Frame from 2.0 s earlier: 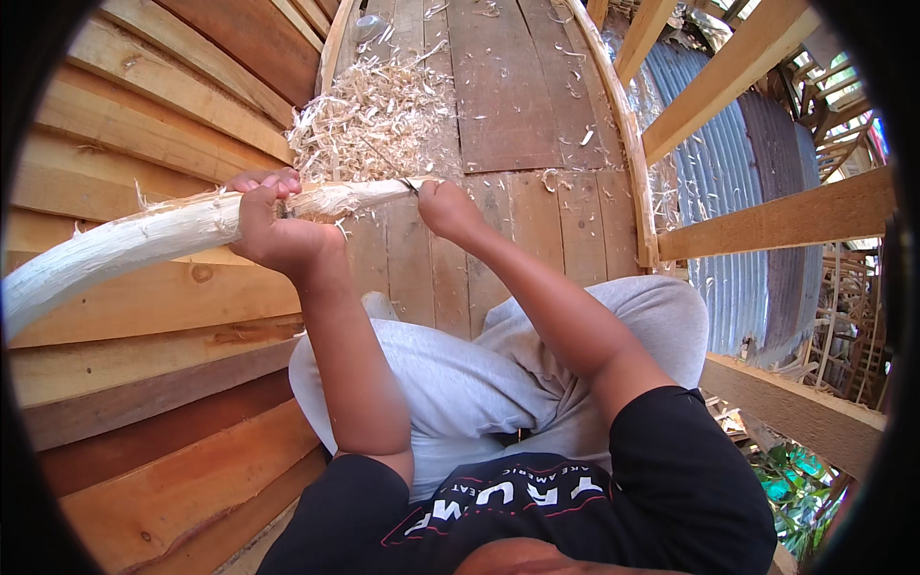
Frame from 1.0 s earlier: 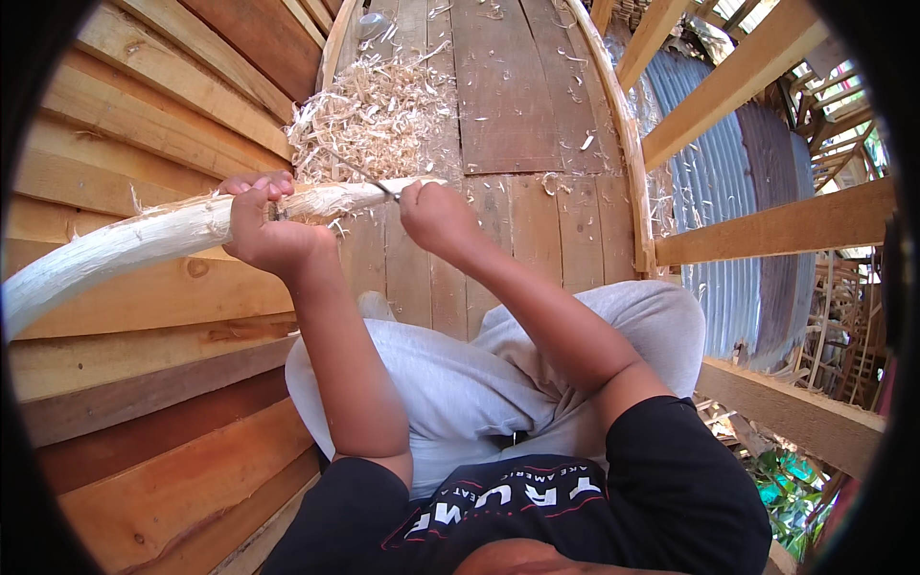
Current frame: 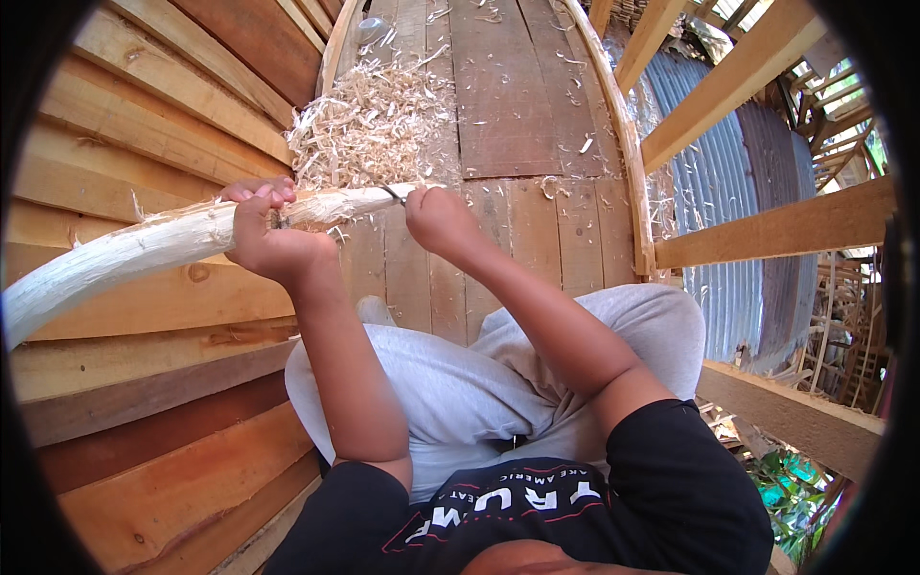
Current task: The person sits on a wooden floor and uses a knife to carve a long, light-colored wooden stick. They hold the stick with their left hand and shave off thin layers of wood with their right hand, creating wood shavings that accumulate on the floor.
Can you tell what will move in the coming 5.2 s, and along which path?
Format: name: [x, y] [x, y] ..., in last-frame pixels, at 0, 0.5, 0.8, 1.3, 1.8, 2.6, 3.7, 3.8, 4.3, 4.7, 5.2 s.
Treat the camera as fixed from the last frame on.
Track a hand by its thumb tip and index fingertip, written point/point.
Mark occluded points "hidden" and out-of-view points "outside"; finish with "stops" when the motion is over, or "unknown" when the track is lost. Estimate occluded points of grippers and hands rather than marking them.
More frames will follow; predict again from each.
long pale wooden stick: [211, 227] [206, 229] [206, 236] [207, 234] [210, 234] [222, 216] [210, 229] [207, 234] [210, 230] [210, 225] [224, 206]
knife with a dark handle: [385, 188] [395, 188] [384, 188] [395, 188] [389, 181] [446, 180] [409, 169] [374, 178] [403, 186] [434, 180] [436, 181]
left hand: [260, 191]/[247, 193] [255, 193]/[249, 197] [241, 197]/[245, 207] [247, 189]/[250, 205] [249, 189]/[255, 204] [261, 184]/[254, 196] [231, 189]/[237, 206] [231, 194]/[235, 210] [236, 187]/[238, 205] [241, 181]/[239, 198] [262, 170]/[260, 184]
right hand: [431, 189]/[433, 208] [423, 196]/[430, 211] [423, 190]/[428, 213] [425, 190]/[428, 212] [434, 186]/[439, 213] [448, 190]/[452, 207] [420, 193]/[429, 210] [424, 188]/[432, 207] [416, 196]/[428, 215] [435, 189]/[447, 207] [450, 205]/[457, 212]

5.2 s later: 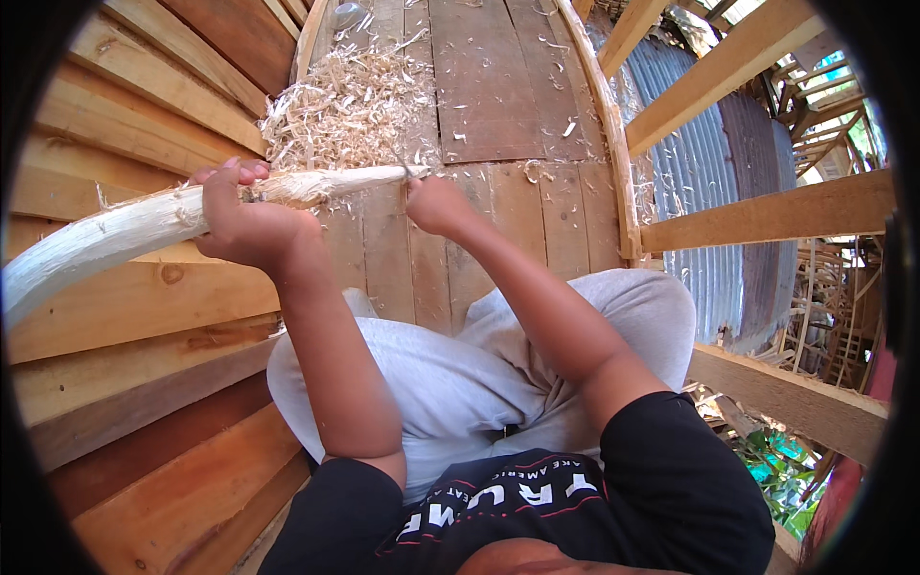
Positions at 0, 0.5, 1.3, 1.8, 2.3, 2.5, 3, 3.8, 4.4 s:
long pale wooden stick: [190, 210] [157, 268] [134, 287] [125, 296] [126, 295] [125, 294] [135, 274] [144, 260] [144, 259]
knife with a dark handle: [407, 171] [489, 110] [548, 131] [544, 127] [539, 123] [521, 130] [499, 209] [477, 239] [457, 175]
left hand: [227, 168]/[225, 183] [146, 250]/[140, 256] [147, 259]/[135, 261] [148, 261]/[137, 266] [153, 252]/[142, 260] [153, 251]/[143, 260] [167, 230]/[156, 235] [181, 222]/[167, 227] [184, 218]/[168, 227]
right hand: [423, 195]/[429, 202] [494, 142]/[504, 144] [526, 168]/[537, 161] [466, 94]/[461, 91] [557, 149]/[560, 147] [548, 145]/[545, 143] [531, 198]/[521, 191] [502, 212]/[489, 213] [491, 174]/[477, 172]

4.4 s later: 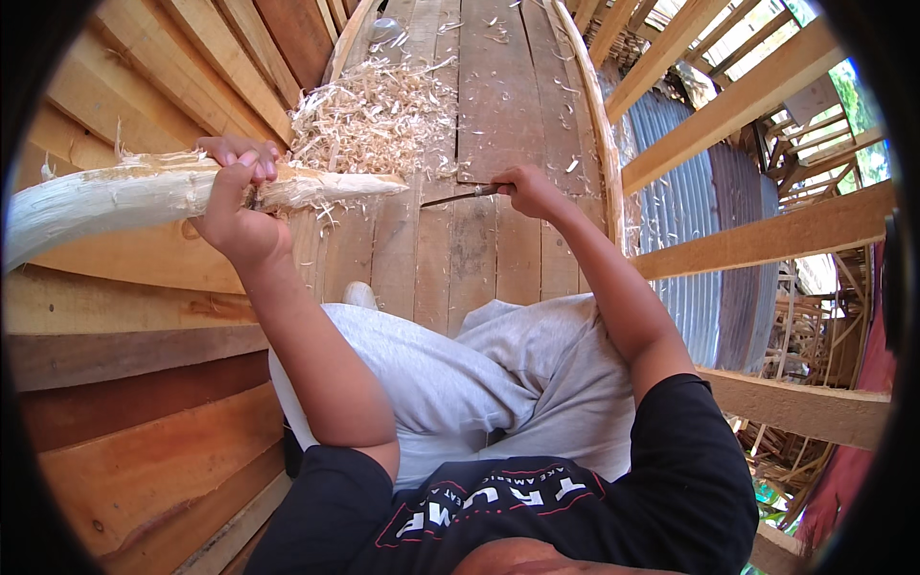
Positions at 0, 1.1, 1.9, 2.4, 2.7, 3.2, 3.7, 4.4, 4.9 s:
knife with a dark handle: [471, 194] [514, 184] [546, 200] [544, 198] [542, 200] [520, 199] [478, 169] [501, 144] [476, 179]
right hand: [503, 197]/[490, 194] [543, 180]/[529, 173] [575, 202]/[570, 210] [573, 200]/[571, 208] [570, 202]/[565, 211] [550, 199]/[545, 209] [512, 174]/[504, 166] [526, 163]/[523, 156] [510, 177]/[504, 171]

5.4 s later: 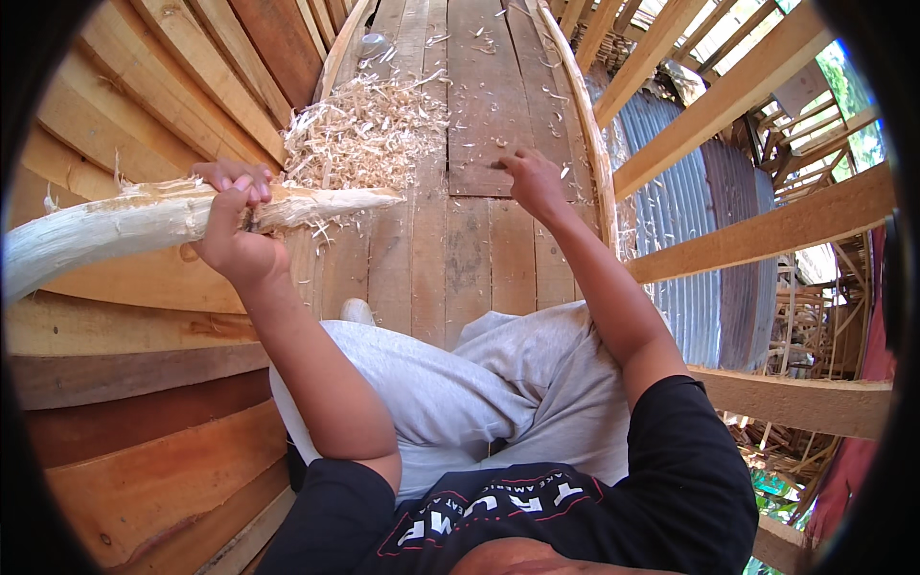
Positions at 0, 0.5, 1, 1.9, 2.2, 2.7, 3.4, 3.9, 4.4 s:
knife with a dark handle: [493, 165] [477, 182] [495, 156] [470, 235] [473, 206] [492, 161] [479, 158] [485, 162] [470, 196]
right hand: [511, 170]/[501, 160] [513, 182]/[499, 175] [516, 172]/[511, 164] [497, 219]/[484, 214] [503, 197]/[495, 191] [522, 168]/[513, 160] [509, 169]/[504, 162] [501, 177]/[500, 172] [507, 187]/[500, 181]

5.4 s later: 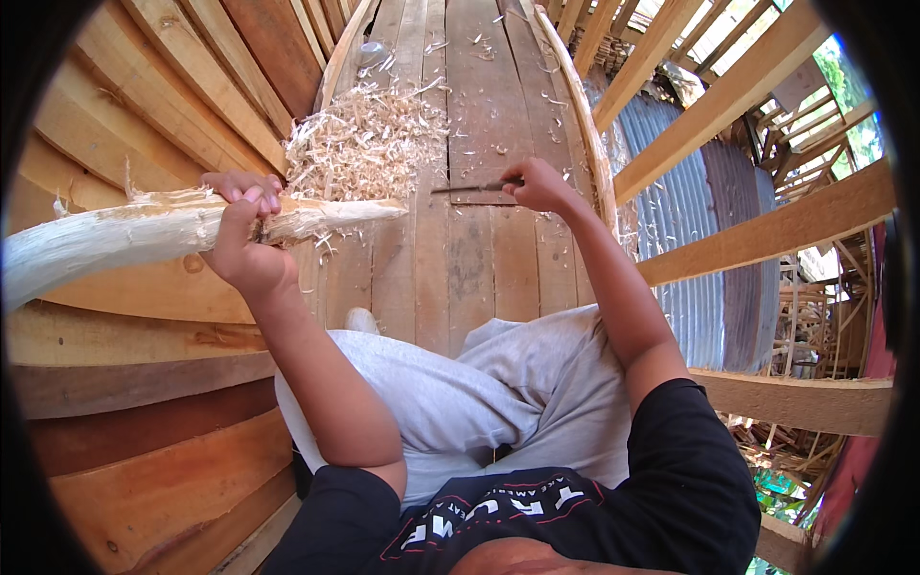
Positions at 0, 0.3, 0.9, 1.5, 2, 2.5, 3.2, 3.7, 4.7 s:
long pale wooden stick: [200, 224] [214, 210] [234, 218] [275, 226] [292, 216] [283, 176] [287, 191] [288, 195] [314, 200]
knife with a dark handle: [482, 187] [488, 143] [516, 172] [453, 181] [456, 211] [462, 203] [462, 203] [478, 220] [476, 193]
left hand: [253, 196]/[235, 200] [274, 188]/[256, 186] [337, 213]/[314, 204] [359, 226]/[338, 211] [365, 231]/[346, 206] [347, 185]/[345, 149] [357, 206]/[354, 174] [356, 214]/[352, 182] [388, 190]/[368, 193]
right hand: [513, 183]/[510, 175] [518, 152]/[518, 152] [514, 189]/[514, 188] [465, 209]/[471, 207] [465, 221]/[465, 227] [472, 217]/[471, 220] [475, 215]/[480, 216] [484, 242]/[499, 254] [475, 214]/[488, 228]

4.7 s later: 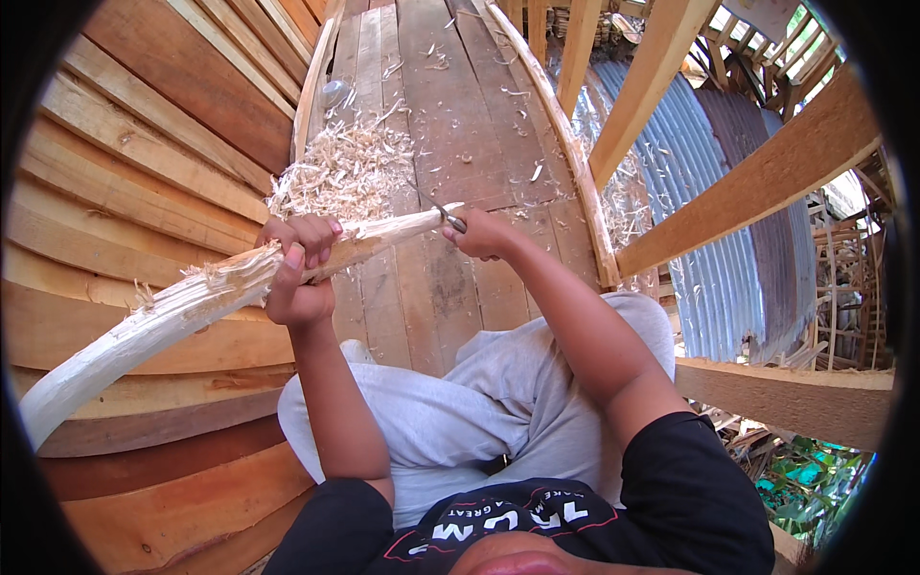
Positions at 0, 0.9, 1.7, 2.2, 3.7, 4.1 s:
long pale wooden stick: [244, 277] [247, 275] [250, 286] [255, 291] [255, 303] [259, 309]
knife with a dark handle: [441, 211] [413, 217] [407, 224] [387, 220] [414, 224] [403, 225]
left hand: [297, 255]/[290, 258] [303, 264]/[288, 260] [312, 276]/[297, 269] [313, 290]/[297, 279] [330, 307]/[311, 296] [334, 310]/[313, 299]
right hand: [444, 233]/[462, 242] [437, 210]/[446, 229] [437, 214]/[445, 232] [437, 216]/[447, 234] [442, 211]/[456, 226] [437, 218]/[448, 225]

